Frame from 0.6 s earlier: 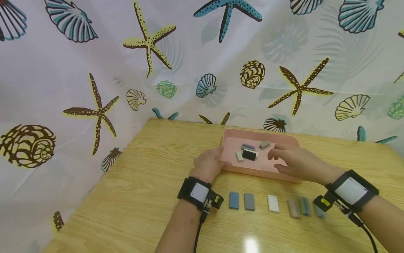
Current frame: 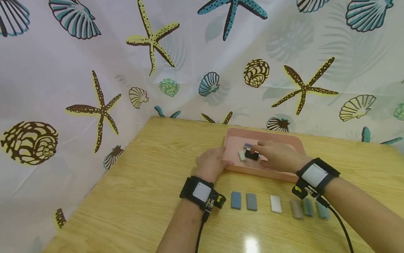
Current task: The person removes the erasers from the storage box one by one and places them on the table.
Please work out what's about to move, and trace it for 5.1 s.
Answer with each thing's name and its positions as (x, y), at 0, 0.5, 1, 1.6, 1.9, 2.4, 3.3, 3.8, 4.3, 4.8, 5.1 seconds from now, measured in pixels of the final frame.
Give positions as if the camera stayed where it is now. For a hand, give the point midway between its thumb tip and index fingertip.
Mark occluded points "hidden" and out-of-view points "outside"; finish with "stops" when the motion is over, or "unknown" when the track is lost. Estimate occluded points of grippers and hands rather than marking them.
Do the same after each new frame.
black eraser: (251, 155) (251, 154) (253, 155) (262, 154) (267, 155) (279, 159) (307, 178) (324, 189) (339, 205) (342, 211) (342, 211)
right hand: (254, 157) (248, 153) (248, 152) (260, 155) (264, 155) (275, 159) (301, 178) (316, 188) (328, 203) (333, 210) (333, 209)

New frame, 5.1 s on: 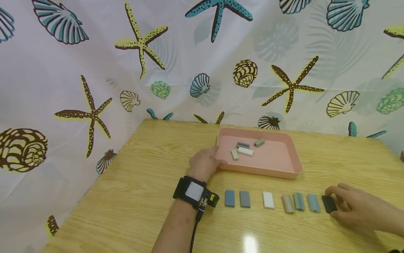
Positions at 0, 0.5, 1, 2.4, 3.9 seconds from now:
olive green eraser: (259, 142) (259, 142) (259, 142) (257, 144) (256, 150)
right hand: (321, 202) (311, 181) (287, 156) (256, 143) (257, 150)

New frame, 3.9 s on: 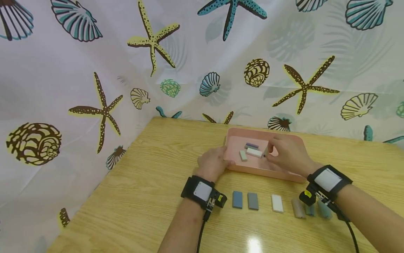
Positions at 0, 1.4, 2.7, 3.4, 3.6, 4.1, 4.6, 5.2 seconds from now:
olive green eraser: (266, 151) (240, 201) (239, 223) stops
right hand: (267, 152) (240, 198) (236, 222) (244, 183) (246, 170) (247, 156) (241, 154) (242, 154)

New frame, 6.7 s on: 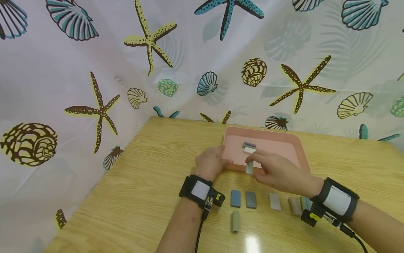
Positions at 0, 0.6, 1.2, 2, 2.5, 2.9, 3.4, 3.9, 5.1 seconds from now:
pale mint eraser: (249, 167) (253, 195) (253, 220) stops
long white eraser: (251, 150) (251, 150) (251, 150) (251, 150) (251, 150) (251, 150) (251, 150) (250, 152) (259, 150)
right hand: (248, 167) (249, 193) (251, 218) (250, 223) (252, 181) (257, 157) (253, 153) (248, 151) (256, 151)

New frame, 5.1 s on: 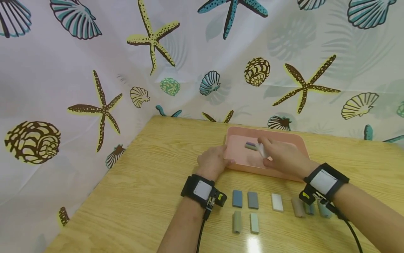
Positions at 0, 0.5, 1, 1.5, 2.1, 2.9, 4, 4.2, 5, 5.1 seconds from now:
long white eraser: (262, 150) (269, 156) (273, 170) (274, 192) (278, 215) (278, 227) stops
right hand: (259, 151) (266, 156) (270, 169) (271, 191) (273, 213) (271, 224) (259, 154) (258, 150) (247, 145) (247, 146)

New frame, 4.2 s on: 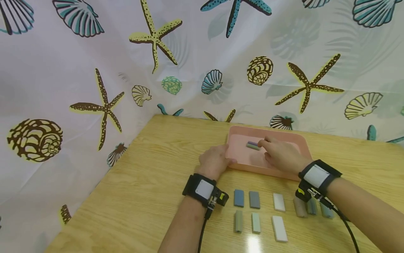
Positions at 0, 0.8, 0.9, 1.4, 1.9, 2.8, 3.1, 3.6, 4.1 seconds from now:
purple and green eraser: (253, 145) (252, 146) (253, 146) (258, 146) (263, 146) (276, 156) (285, 163) (300, 181) (302, 208)
right hand: (260, 150) (249, 145) (249, 145) (258, 143) (261, 148) (274, 157) (282, 165) (296, 182) (296, 207)

